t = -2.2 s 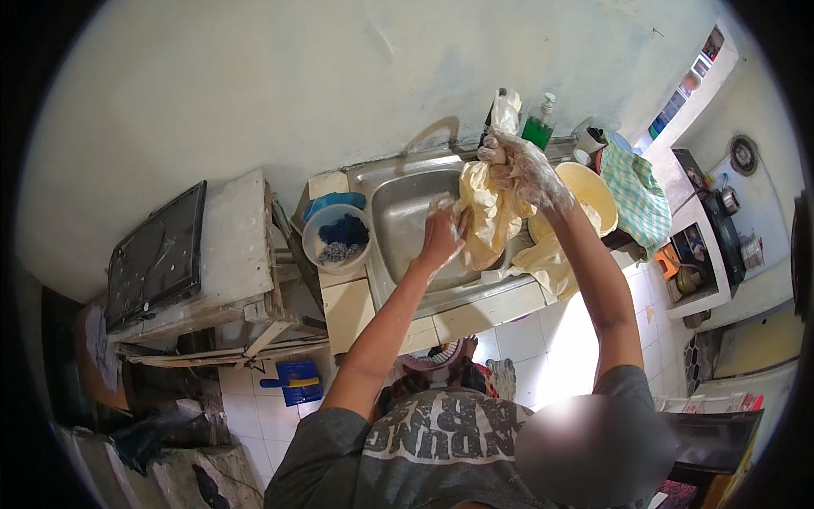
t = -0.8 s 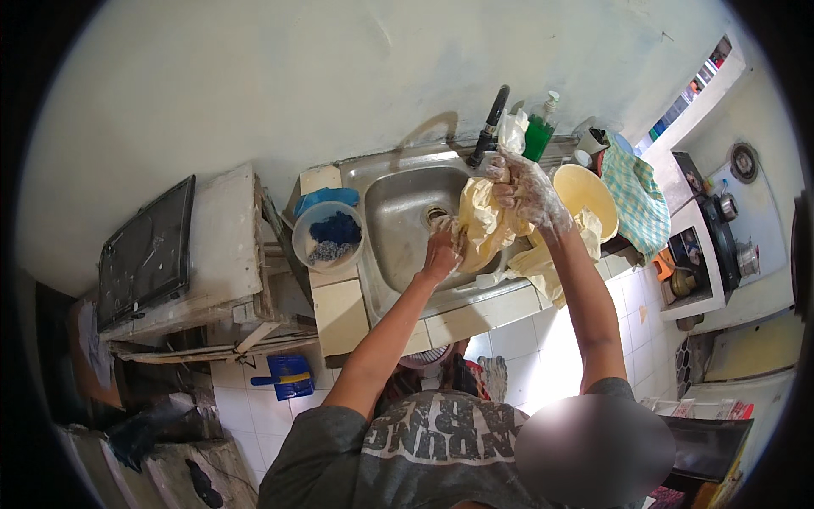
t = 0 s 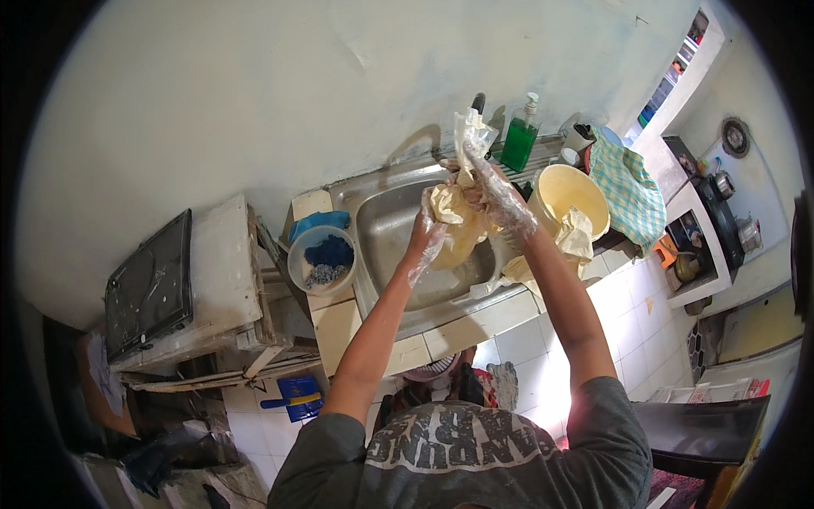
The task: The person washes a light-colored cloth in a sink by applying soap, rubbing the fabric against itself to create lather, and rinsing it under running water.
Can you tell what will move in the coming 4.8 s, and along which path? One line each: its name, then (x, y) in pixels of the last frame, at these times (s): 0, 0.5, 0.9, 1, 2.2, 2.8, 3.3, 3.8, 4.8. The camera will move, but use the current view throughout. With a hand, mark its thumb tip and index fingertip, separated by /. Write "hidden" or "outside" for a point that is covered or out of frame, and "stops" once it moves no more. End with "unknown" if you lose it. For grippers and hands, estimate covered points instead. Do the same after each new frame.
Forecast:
cream-smeared plastic bag: (459, 219) (460, 227) (466, 226) (462, 220) (452, 220) (439, 216) (423, 226) (427, 204) (423, 203)
left hand: (451, 220)/(438, 192) (436, 242)/(432, 206) (426, 209)/(423, 193) (423, 205)/(423, 185) (439, 204)/(436, 191) (398, 187)/(401, 176) (395, 185)/(401, 176) (389, 166)/(401, 160) (392, 173)/(399, 161)
right hand: (472, 149)/(456, 168) (532, 126)/(482, 140) (554, 124)/(510, 138) (566, 124)/(529, 136) (532, 156)/(505, 152) (474, 201)/(473, 190) (451, 235)/(451, 222) (450, 214)/(446, 200) (429, 229)/(430, 199)

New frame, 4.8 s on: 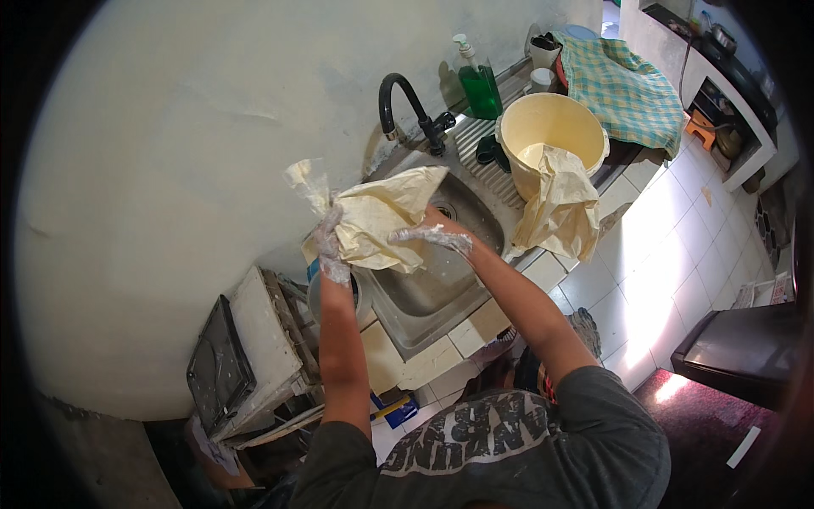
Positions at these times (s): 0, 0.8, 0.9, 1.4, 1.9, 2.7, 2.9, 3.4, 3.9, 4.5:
cream-smeared plastic bag: (382, 219) (394, 229) (394, 231) (394, 234) (396, 245) (384, 247) (384, 252) (388, 255) (387, 259) (379, 255)
left hand: (336, 209)/(342, 190) (355, 206)/(357, 194) (354, 208)/(355, 197) (344, 215)/(348, 202) (352, 226)/(357, 215) (357, 255)/(351, 247) (357, 266)/(355, 258) (367, 269)/(363, 261) (369, 272)/(365, 262) (355, 275)/(347, 262)
right hand: (394, 244)/(391, 208) (394, 247)/(393, 217) (404, 250)/(403, 221) (404, 234)/(401, 213) (429, 238)/(427, 219) (465, 114)/(473, 134) (456, 118)/(470, 135) (453, 117)/(460, 126) (453, 112)/(453, 127) (438, 177)/(433, 182)

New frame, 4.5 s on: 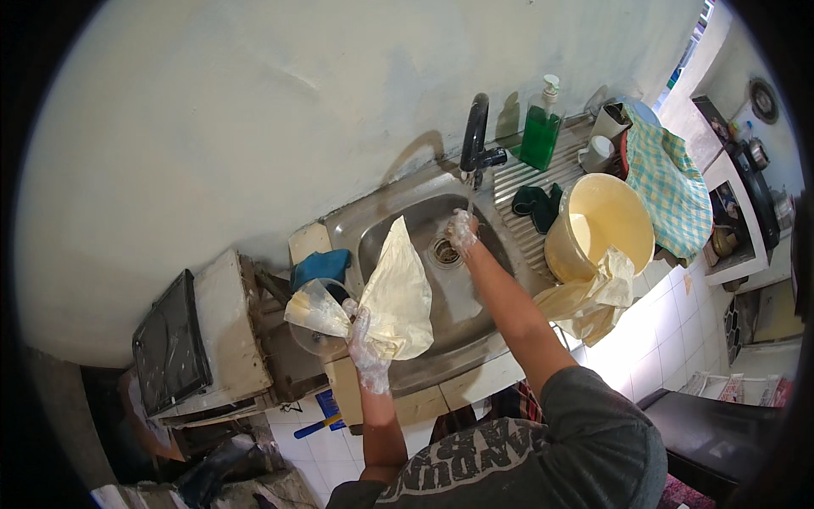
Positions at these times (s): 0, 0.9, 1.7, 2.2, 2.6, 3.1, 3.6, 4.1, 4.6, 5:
cream-smeared plastic bag: (396, 299) (389, 307) (391, 312) (396, 303) (415, 297) (422, 289) (443, 243) (429, 253) stops
left hand: (364, 316)/(355, 296) (365, 317)/(358, 306) (369, 332)/(364, 309) (376, 308)/(370, 295) (387, 298)/(384, 282) (397, 282)/(393, 274) (410, 234)/(414, 225) (394, 234)/(400, 229) (384, 235)/(391, 228) (388, 240)/(393, 237)
right hand: (458, 206)/(452, 211) (456, 210)/(453, 213) (444, 208)/(444, 214) (448, 261)/(442, 248) (454, 212)/(445, 216) (442, 221)/(434, 230) (453, 190)/(445, 201) (466, 201)/(463, 214) (478, 206)/(473, 210) (476, 205)/(472, 208)

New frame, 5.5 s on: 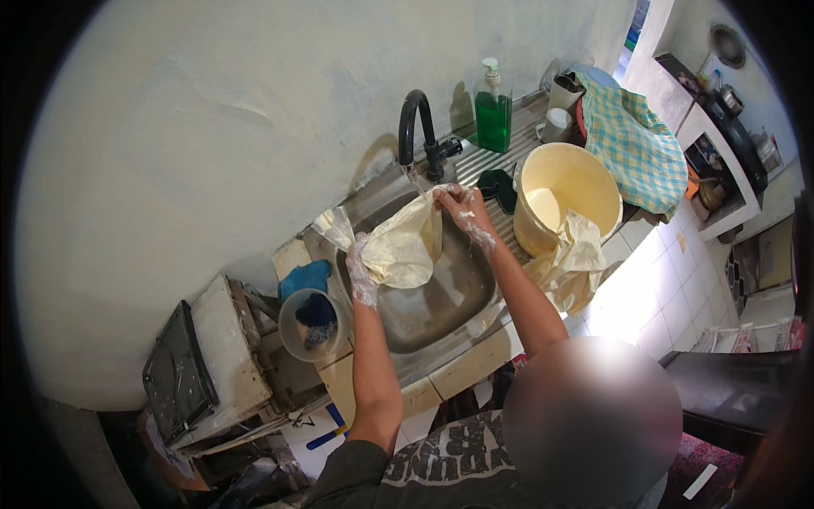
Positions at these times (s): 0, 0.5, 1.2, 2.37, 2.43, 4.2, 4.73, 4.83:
cream-smeared plastic bag: (402, 246) (402, 243) (401, 242) (402, 252) (390, 260) (451, 270) (454, 273) (444, 274)
left hand: (361, 238)/(364, 237) (359, 235)/(364, 234) (358, 234)/(363, 230) (358, 240)/(361, 237) (353, 245)/(356, 243) (442, 215)/(434, 214) (459, 229)/(451, 226) (447, 227)/(440, 225)
right hand: (437, 192)/(435, 197) (437, 188)/(435, 195) (436, 186)/(434, 192) (416, 223)/(417, 205) (408, 233)/(408, 212) (453, 242)/(452, 249) (455, 246)/(454, 254) (446, 247)/(445, 255)

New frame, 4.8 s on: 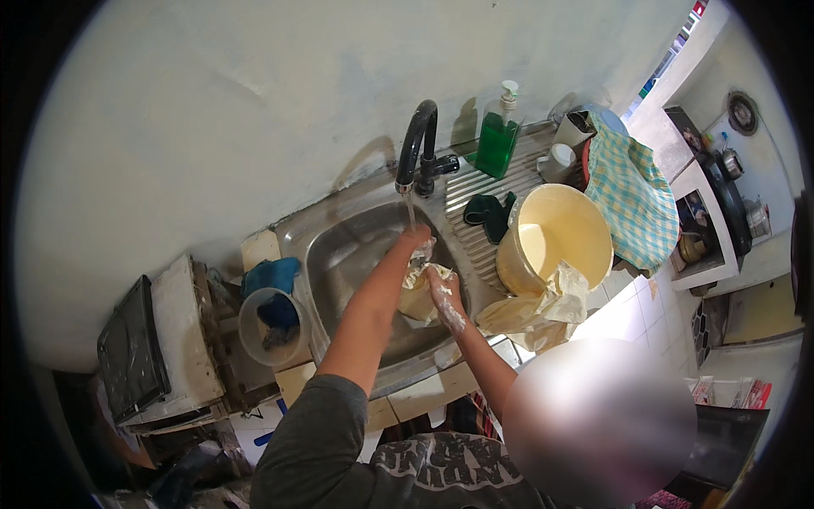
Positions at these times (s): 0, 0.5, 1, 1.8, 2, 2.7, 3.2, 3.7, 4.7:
cream-smeared plastic bag: (418, 291) (413, 291) (375, 276) (388, 281) (389, 289) (387, 307) (365, 305) (372, 300) (391, 306)
left hand: (429, 242)/(422, 239) (425, 238)/(425, 227) (401, 276)/(397, 255) (353, 285)/(372, 271) (357, 288)/(374, 272) (374, 299)/(384, 290) (360, 292)/(376, 284) (378, 283)/(390, 270) (369, 293)/(387, 284)
right hand: (427, 268)/(424, 274) (434, 265)/(429, 275) (383, 260)/(388, 268) (396, 261)/(411, 271) (403, 271)/(413, 274) (381, 292)/(383, 287) (364, 308)/(375, 299) (373, 289)/(389, 290) (380, 293)/(390, 294)

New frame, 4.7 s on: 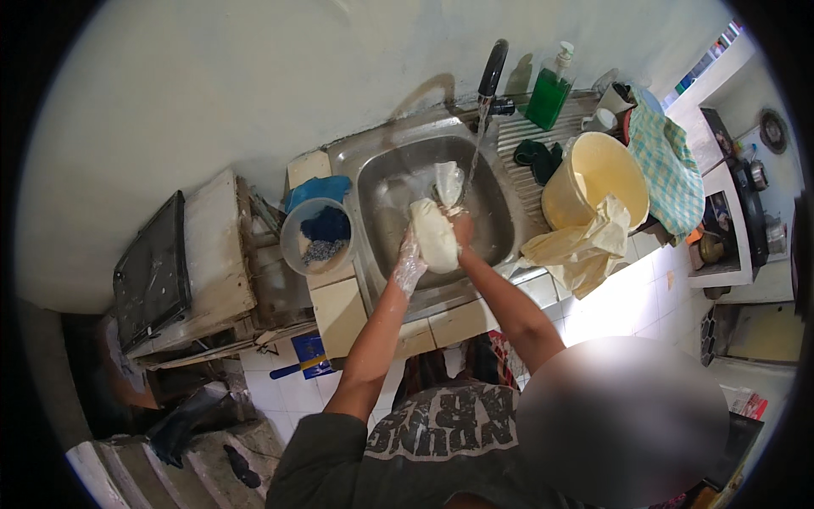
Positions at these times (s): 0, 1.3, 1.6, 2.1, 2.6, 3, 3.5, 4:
cream-smeared plastic bag: (435, 232) (449, 208) (441, 188) (427, 207) (437, 206) (436, 208) (536, 174) (553, 161)
left hand: (414, 216)/(432, 211) (406, 225)/(428, 221) (435, 245)/(435, 217) (400, 204)/(424, 195) (394, 218)/(423, 203) (381, 219)/(411, 202) (460, 211)/(481, 186) (466, 176)/(475, 167)
right hand: (428, 216)/(435, 221) (453, 159)/(451, 165) (445, 124)/(438, 136) (410, 196)/(412, 190) (429, 189)/(432, 172) (434, 190)/(434, 175) (597, 129)/(583, 134) (628, 131)/(603, 133)

